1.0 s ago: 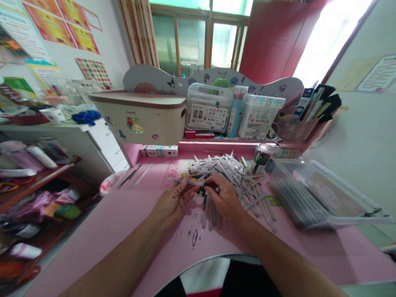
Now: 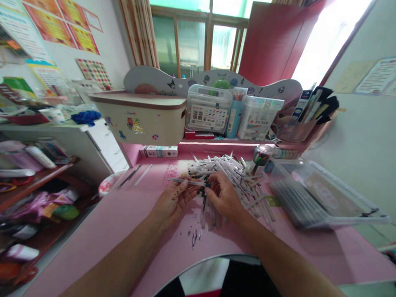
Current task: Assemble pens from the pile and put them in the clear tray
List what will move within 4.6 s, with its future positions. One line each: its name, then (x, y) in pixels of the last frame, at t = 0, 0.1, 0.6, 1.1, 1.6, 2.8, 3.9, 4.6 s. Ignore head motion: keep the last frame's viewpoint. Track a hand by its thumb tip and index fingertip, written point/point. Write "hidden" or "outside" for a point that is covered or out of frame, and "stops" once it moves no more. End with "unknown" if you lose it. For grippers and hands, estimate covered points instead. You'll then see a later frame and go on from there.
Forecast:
white pen barrel: (189, 182) (189, 182) (188, 182) (187, 182) (184, 183) (182, 190) (203, 192) (206, 194)
translucent pen cap: hidden hidden hidden hidden hidden hidden (218, 174) (213, 185)
left hand: (189, 182)/(190, 178) (190, 182)/(190, 178) (191, 182)/(190, 178) (192, 182)/(191, 179) (181, 180)/(184, 179) (181, 180)/(184, 182) (206, 195)/(207, 202) (211, 199)/(210, 204)
right hand: (207, 188)/(206, 186) (208, 186)/(207, 189) (209, 184)/(209, 191) (209, 188)/(209, 193) (231, 170)/(229, 168) (208, 191)/(202, 192) (217, 173)/(219, 172) (213, 175)/(215, 180)

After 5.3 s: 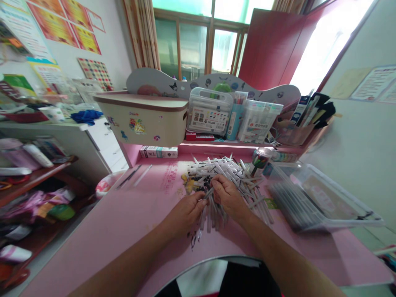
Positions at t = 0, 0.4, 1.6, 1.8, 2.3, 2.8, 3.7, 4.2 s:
white pen barrel: (206, 196) (212, 188) hidden hidden hidden hidden hidden hidden
left hand: (208, 200)/(211, 207) (208, 196)/(212, 198) (200, 189)/(202, 188) (194, 184)/(196, 184) (193, 185)/(194, 183) (194, 185)/(195, 183) (182, 181)/(182, 181) (179, 180)/(182, 180)

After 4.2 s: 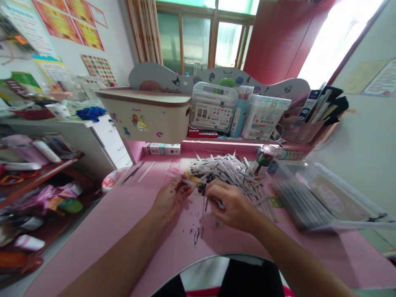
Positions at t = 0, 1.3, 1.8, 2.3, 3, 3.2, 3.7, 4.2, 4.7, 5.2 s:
thin black ink refill: (217, 200) (207, 182) hidden hidden hidden hidden hidden hidden hidden hidden
left hand: (181, 177)/(184, 177) (181, 178)/(185, 179) (182, 176)/(186, 177) (183, 178)/(186, 178) (187, 178)/(189, 176) (190, 179)/(192, 176) (191, 180)/(193, 177) (193, 181)/(194, 177) (196, 181)/(196, 178) (198, 181)/(197, 179)
right hand: (211, 201)/(207, 205) (216, 185)/(218, 184) (225, 179)/(218, 174) (200, 195)/(201, 196) (211, 187)/(206, 184) (210, 185)/(205, 185) (209, 186)/(207, 187) (209, 186)/(206, 183) (212, 183)/(211, 191) (212, 187)/(211, 188)

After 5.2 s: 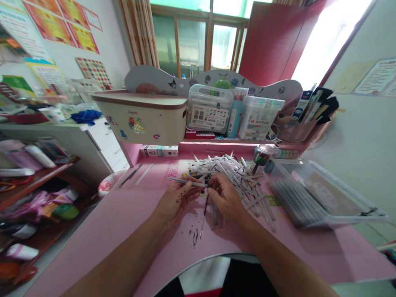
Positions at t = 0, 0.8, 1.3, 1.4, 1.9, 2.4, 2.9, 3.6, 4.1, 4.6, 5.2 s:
white pen barrel: (187, 182) (187, 182) (188, 182) (187, 182) (182, 182) (185, 180) (190, 182) (193, 182) (204, 190) (208, 192) (207, 192)
translucent pen cap: hidden hidden hidden hidden hidden hidden hidden hidden (221, 174) (215, 185) (214, 185)
left hand: (196, 182)/(195, 180) (198, 183)/(197, 182) (197, 183)/(197, 181) (198, 183)/(197, 182) (190, 179)/(190, 179) (192, 177)/(192, 181) (196, 183)/(197, 185) (196, 185)/(198, 187) (207, 196)/(207, 197) (209, 196)/(209, 202) (208, 195)/(210, 202)
right hand: (210, 187)/(209, 188) (210, 183)/(210, 194) (210, 190)/(210, 191) (211, 189)/(209, 192) (224, 181)/(220, 181) (221, 193)/(215, 185) (217, 186)/(213, 185) (215, 185)/(210, 187) (223, 171)/(225, 171) (216, 181)/(216, 181) (215, 181)/(212, 185)

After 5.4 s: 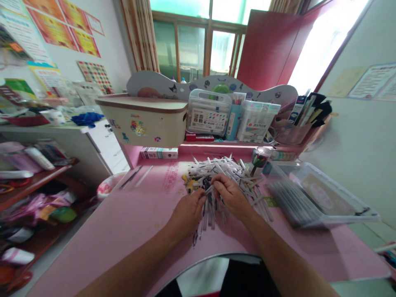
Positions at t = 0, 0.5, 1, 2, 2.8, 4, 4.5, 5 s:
white pen barrel: (206, 193) (217, 182) (322, 173) hidden hidden hidden hidden hidden
white pen barrel: hidden hidden hidden hidden hidden (182, 176) (183, 178) (193, 188)
thin black ink refill: (204, 210) (204, 210) (204, 210) (204, 210) hidden hidden (206, 208) (216, 178)
translucent pen cap: (212, 187) (234, 172) hidden hidden hidden hidden hidden hidden
left hand: (206, 196)/(209, 203) (206, 193)/(206, 182) (198, 186)/(198, 180) (190, 181)/(190, 177) (203, 204)/(208, 187) (189, 179)/(187, 175) (189, 181)/(190, 177) (196, 190)/(202, 187)
right hand: (213, 182)/(211, 186) (232, 172)/(231, 171) (315, 162)/(321, 158) (215, 219)/(212, 223) (208, 192)/(206, 192) (199, 220)/(197, 219) (198, 211)/(197, 213) (231, 167)/(238, 160)

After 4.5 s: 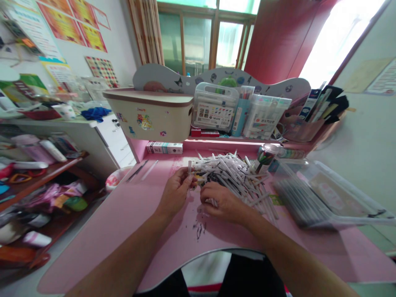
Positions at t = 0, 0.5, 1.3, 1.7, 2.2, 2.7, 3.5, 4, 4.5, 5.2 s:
white pen barrel: (189, 172) (198, 182) (199, 181) (194, 178) (199, 179) (200, 185) (204, 186) (204, 187) stops
thin black ink refill: (210, 202) (222, 173) (210, 175) hidden hidden hidden hidden hidden hidden hidden
left hand: (195, 175)/(195, 171) (201, 184)/(207, 182) (200, 183)/(206, 180) (197, 179)/(202, 174) (199, 183)/(204, 182) (202, 186)/(208, 183) (203, 191)/(211, 186) stops
right hand: (203, 205)/(202, 207) (238, 163)/(245, 155) (218, 173)/(218, 167) (207, 190)/(206, 189) (214, 177)/(211, 173) (213, 180)/(212, 176) (213, 180)/(216, 191) (216, 179)/(220, 190) (216, 184)/(216, 187) (215, 182)/(219, 194)

